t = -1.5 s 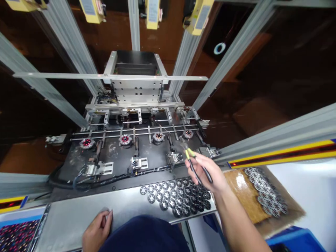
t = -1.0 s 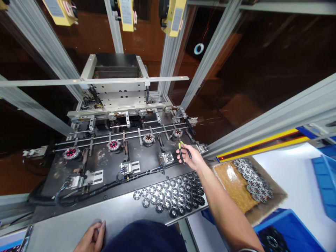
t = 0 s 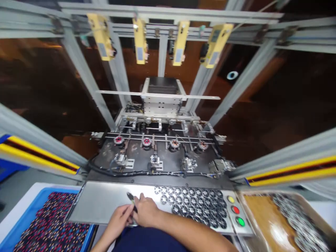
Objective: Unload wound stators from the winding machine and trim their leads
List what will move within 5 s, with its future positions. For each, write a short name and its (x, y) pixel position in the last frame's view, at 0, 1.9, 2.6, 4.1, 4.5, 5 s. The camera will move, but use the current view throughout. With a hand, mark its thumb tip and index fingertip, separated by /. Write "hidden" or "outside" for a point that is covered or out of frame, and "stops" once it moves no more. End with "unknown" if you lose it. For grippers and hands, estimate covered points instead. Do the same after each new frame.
red-wire wound stator: (119, 139) (118, 140) (103, 185) (108, 200) stops
red-wire wound stator: (146, 141) (146, 141) (125, 200) (118, 197) stops
copper-wire wound stator: (174, 144) (174, 144) (174, 144) (175, 145) (176, 144) (184, 142)
left hand: (133, 204)/(134, 216) (120, 139)/(121, 135) (104, 187)/(106, 186) (175, 148)/(177, 143) (177, 146)/(178, 142) (183, 147)/(185, 146)
right hand: (132, 215)/(134, 198) (144, 145)/(143, 142) (127, 204)/(127, 203) (202, 149)/(200, 145) stops

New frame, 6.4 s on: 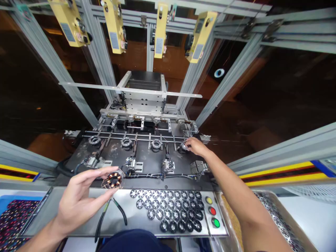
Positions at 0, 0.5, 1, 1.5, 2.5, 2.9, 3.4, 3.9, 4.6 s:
copper-wire wound stator: (113, 180) (91, 189) (60, 225) (69, 216) stops
copper-wire wound stator: (186, 146) (185, 145) (117, 198) (82, 214) stops
bare stator core: hidden hidden hidden hidden (120, 219) (58, 236) (50, 226) (51, 244) (93, 137)
left hand: (113, 187)/(105, 172) (91, 196)/(77, 182) (66, 224)/(61, 216) (64, 229)/(58, 217) (92, 228)/(101, 210) (49, 233)/(75, 210) (50, 232)/(65, 206) outside/(71, 225) (64, 203)/(60, 197)
right hand: (184, 147)/(183, 144) (183, 145)/(183, 142) (122, 197)/(116, 197) (103, 223)/(101, 217) (120, 227)/(119, 216) (65, 241)/(54, 229) (63, 232)/(47, 220) outside (88, 138)/(88, 135)

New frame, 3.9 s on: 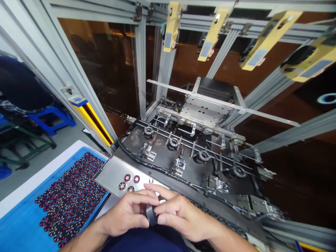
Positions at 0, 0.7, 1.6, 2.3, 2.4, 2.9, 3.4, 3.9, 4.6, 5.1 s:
bare stator core: (151, 214) (149, 129) stops
bare stator core: hidden hidden hidden hidden hidden (173, 210) (157, 213) (154, 213) (166, 175) (174, 141)
left hand: (148, 227)/(157, 206) (121, 174)/(117, 167) (123, 174)/(119, 167) (119, 178)/(114, 169) (120, 184)/(114, 173) (156, 206)/(155, 199) (154, 212)/(159, 200) (151, 214)/(152, 201) (151, 199)/(153, 181) (145, 184)/(143, 179)
right hand: (156, 226)/(149, 228) (145, 129)/(145, 126) (148, 131)/(148, 129) (170, 173)/(162, 162) (177, 198)/(170, 190) (170, 216)/(169, 212) (155, 219)/(150, 209) (156, 224)/(154, 209) (167, 180)/(167, 188) (172, 144)/(171, 141)

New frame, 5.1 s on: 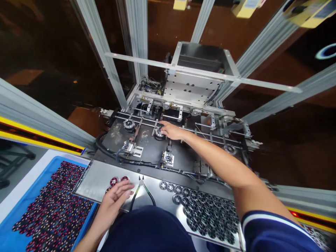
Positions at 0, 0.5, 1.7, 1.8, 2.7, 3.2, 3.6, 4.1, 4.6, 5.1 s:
bare stator core: hidden hidden (203, 237) (200, 235) (150, 229) (147, 239) outside (196, 140) (192, 140) (191, 140)
left hand: (130, 191)/(129, 182) (132, 190)/(133, 183) (148, 216)/(147, 206) (152, 218)/(151, 208) (145, 235)/(151, 210) (145, 247)/(146, 222) outside/(156, 240) (143, 204)/(142, 194) (144, 202)/(143, 195) (162, 210)/(163, 200)
right hand: (158, 135)/(157, 131) (156, 134)/(156, 131) (200, 241)/(192, 232) (195, 239)/(189, 231) (150, 237)/(146, 227) outside/(146, 241) outside (197, 141)/(197, 144) (192, 142)/(190, 140) (190, 142)/(189, 138)

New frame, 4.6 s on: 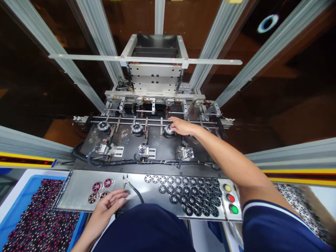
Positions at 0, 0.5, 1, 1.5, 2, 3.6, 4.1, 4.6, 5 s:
bare stator core: hidden hidden (150, 189) (140, 195) (130, 214) (205, 132) stops
left hand: (123, 197)/(125, 191) (144, 200)/(146, 191) (155, 203)/(158, 193) (134, 202)/(138, 193) (128, 220)/(130, 203) (122, 195)/(124, 186) (117, 196)/(121, 186) (112, 199)/(114, 187) (87, 193)/(83, 184)
right hand: (168, 131)/(167, 129) (167, 131)/(166, 128) (172, 139)/(167, 132) (148, 192)/(138, 172) (132, 234)/(121, 217) (204, 131)/(202, 127) (205, 138)/(203, 130) (204, 143)/(203, 133) (228, 178)/(232, 162)

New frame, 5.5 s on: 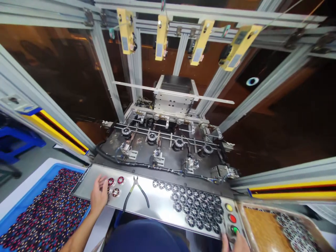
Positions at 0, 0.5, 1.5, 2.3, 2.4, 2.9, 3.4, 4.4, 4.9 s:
copper-wire wound stator: (109, 190) hidden hidden (110, 184) stops
right hand: (223, 234)/(236, 224) (224, 222)/(235, 216) (226, 225)/(232, 220) (225, 224)/(232, 219) stops

